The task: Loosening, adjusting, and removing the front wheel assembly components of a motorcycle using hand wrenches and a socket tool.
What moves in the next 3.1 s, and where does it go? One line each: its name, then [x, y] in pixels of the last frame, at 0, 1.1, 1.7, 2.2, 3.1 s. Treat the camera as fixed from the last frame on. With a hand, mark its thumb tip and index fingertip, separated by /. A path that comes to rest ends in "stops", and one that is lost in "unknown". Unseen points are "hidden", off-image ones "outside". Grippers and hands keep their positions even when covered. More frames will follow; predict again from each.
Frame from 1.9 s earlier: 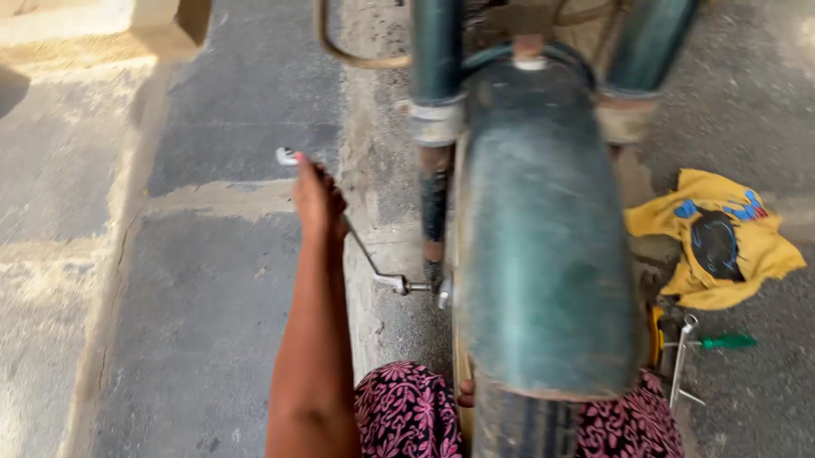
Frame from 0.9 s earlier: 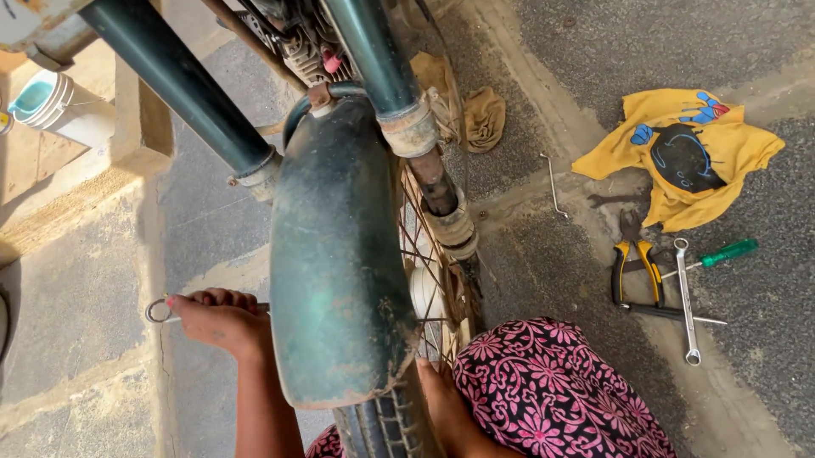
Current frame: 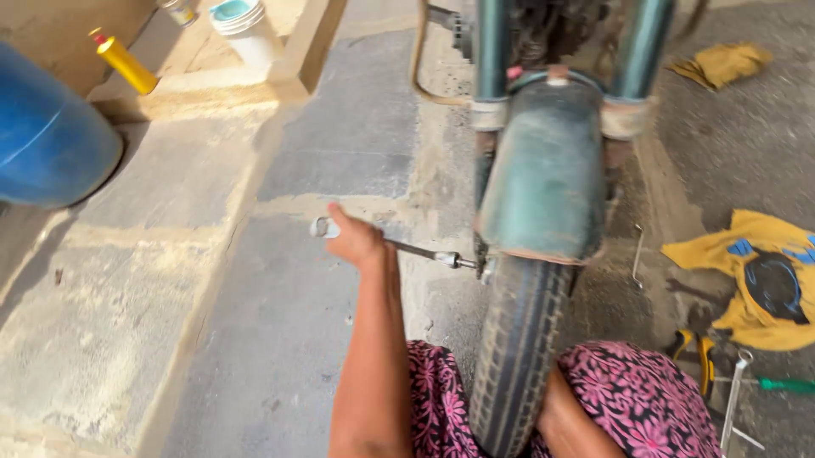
long offset ring spanner: [388, 243] [377, 244] [349, 238] [352, 230] [387, 252]
front axle bolt: [467, 263] [442, 289] [427, 277] [426, 274] [437, 279]
left hand: [326, 206]/[348, 224] [332, 191]/[342, 204] [315, 191]/[326, 206] [311, 190]/[320, 204] [317, 215]/[326, 234]
right hand: [516, 342]/[491, 346] [545, 379]/[529, 379] [556, 373]/[541, 371] stops

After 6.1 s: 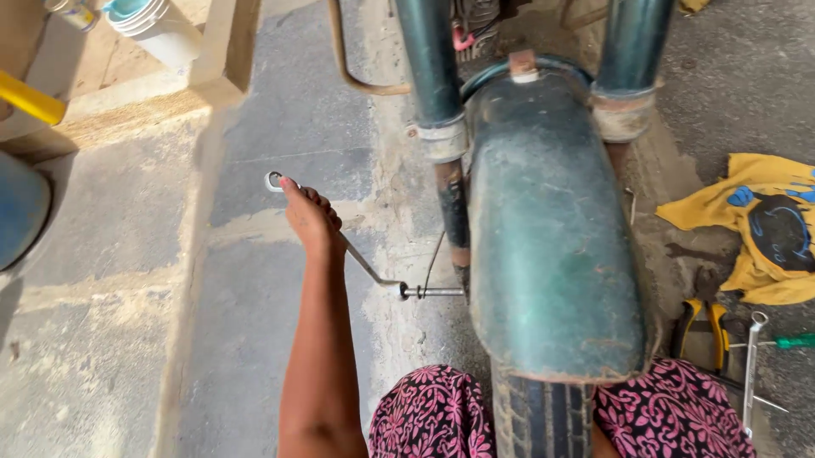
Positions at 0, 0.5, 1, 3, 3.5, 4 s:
long offset ring spanner: [343, 238] [329, 335] [358, 251] [363, 358] [344, 253] [405, 315]
front axle bolt: [436, 293] [428, 287] [435, 313] [446, 288] [433, 311] [479, 301]
left hand: [283, 181]/[311, 207] [260, 357]/[286, 367] [317, 175]/[340, 197] [294, 405]/[307, 413] [266, 177]/[278, 192] [358, 300]/[368, 307]

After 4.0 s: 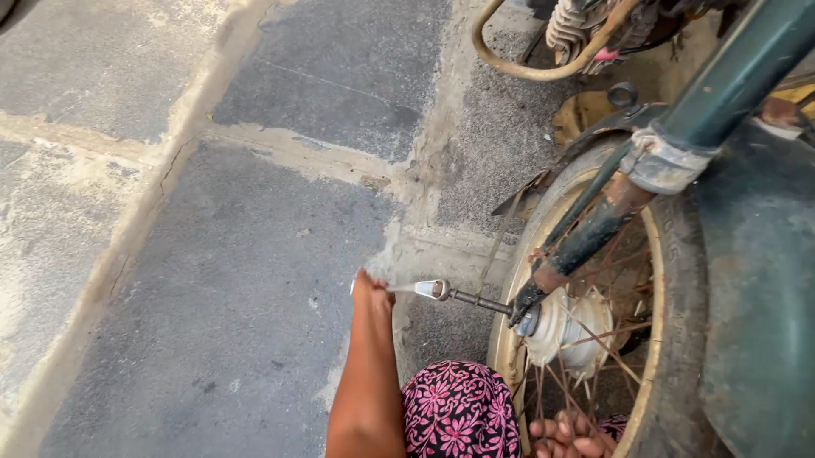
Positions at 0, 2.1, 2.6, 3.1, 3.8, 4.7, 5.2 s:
long offset ring spanner: [400, 289] [404, 242] [352, 320] [398, 250] [376, 281] [385, 232] [380, 304]
front axle bolt: [479, 300] [469, 313] [474, 294] [464, 348] [448, 316] [468, 341] [470, 310]
left hand: [357, 258]/[365, 269] [391, 165]/[387, 180] [261, 323]/[279, 332] [376, 142]/[377, 158] [349, 241]/[351, 247] [348, 122]/[348, 135] [321, 290]/[322, 293]

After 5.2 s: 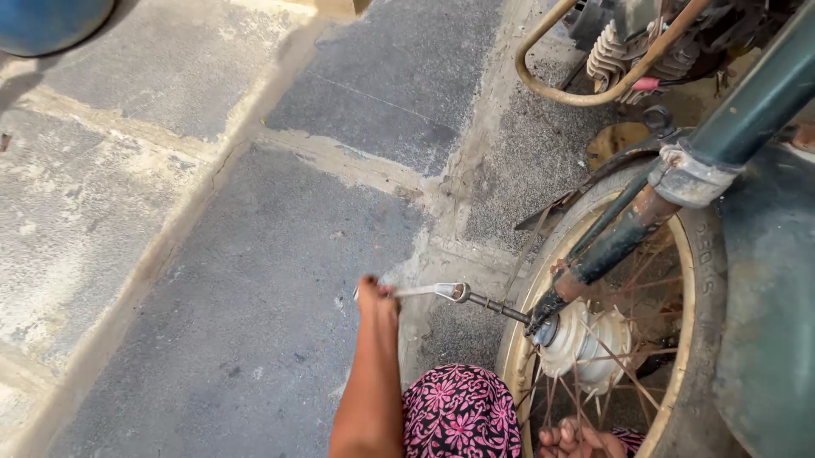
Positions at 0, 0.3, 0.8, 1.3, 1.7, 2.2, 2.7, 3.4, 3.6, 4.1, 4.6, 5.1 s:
long offset ring spanner: [410, 291] [385, 291] [433, 242] [394, 315] [407, 232] [411, 287] [399, 264] [398, 305] [380, 310] [423, 202] [402, 289] [377, 269]
front axle bolt: [497, 307] [502, 276] [496, 322] [504, 302] [482, 325] [491, 312] [499, 305] [496, 296] [494, 295] [485, 296] [496, 311] [489, 305]
left hand: [357, 272]/[358, 275] [309, 286]/[319, 300] [426, 167]/[408, 173] [313, 315]/[323, 319] [364, 142]/[360, 147] [380, 254]/[376, 263] [340, 209]/[338, 215] [350, 309]/[355, 312] [314, 313]/[316, 316] [408, 106]/[417, 135] [357, 247]/[373, 284] [320, 215]/[332, 253]

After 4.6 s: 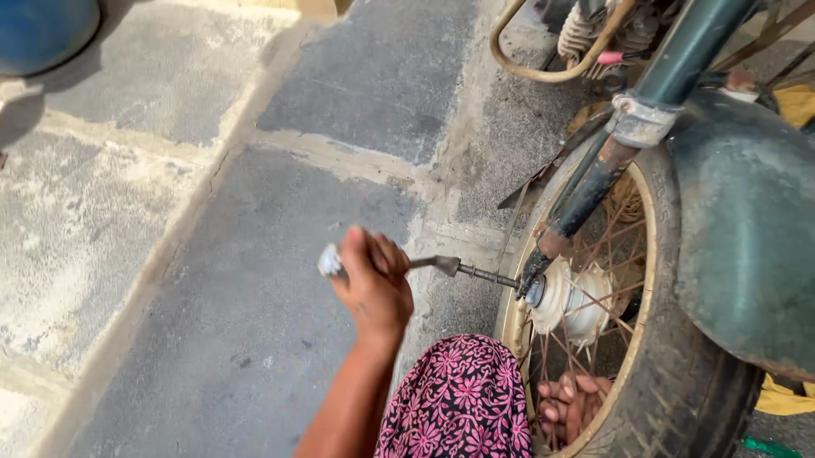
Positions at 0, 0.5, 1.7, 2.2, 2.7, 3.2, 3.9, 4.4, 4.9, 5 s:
long offset ring spanner: [397, 265] [373, 251] [384, 196] [346, 259] [348, 268] [356, 293] [388, 315] [406, 330] [394, 345] [405, 358]
front axle bolt: [488, 276] [481, 276] [477, 271] [472, 281] [480, 270] [480, 274] [491, 315] [498, 343] [456, 340] [452, 333]
left hand: [352, 228]/[370, 263] [314, 204]/[329, 239] [339, 123]/[344, 142] [278, 225]/[288, 234] [269, 249]/[287, 272] [280, 288]/[293, 304] [343, 298]/[359, 297] [398, 319]/[395, 330] [396, 399]/[377, 377] [398, 415]/[383, 390]
right hand: [580, 388]/[571, 404] [579, 378]/[570, 393] [570, 372]/[556, 382] [573, 375]/[555, 385] [577, 375]/[541, 363] [647, 456]/[612, 402] outside/[667, 447] outside [415, 348]/[405, 338] [410, 328]/[397, 333]

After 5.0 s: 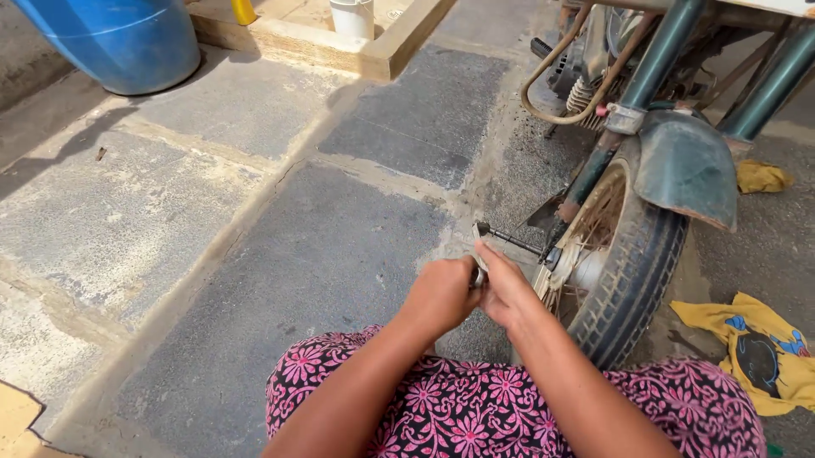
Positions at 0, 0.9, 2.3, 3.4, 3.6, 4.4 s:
long offset ring spanner: [479, 258] [481, 173] [470, 173] [446, 177] [448, 181] [490, 202]
front axle bolt: [514, 240] [500, 216] hidden [518, 217] [521, 220] [533, 222]
left hand: [475, 286]/[464, 273] [432, 199]/[424, 194] [465, 202]/[467, 197] [455, 174]/[458, 171] [444, 174]/[445, 174] [485, 199]/[488, 193]
right hand: [481, 244]/[469, 251] [469, 149]/[476, 167] [457, 162]/[476, 151] [614, 198]/[625, 201] [618, 199]/[627, 201] [618, 206]/[626, 209]

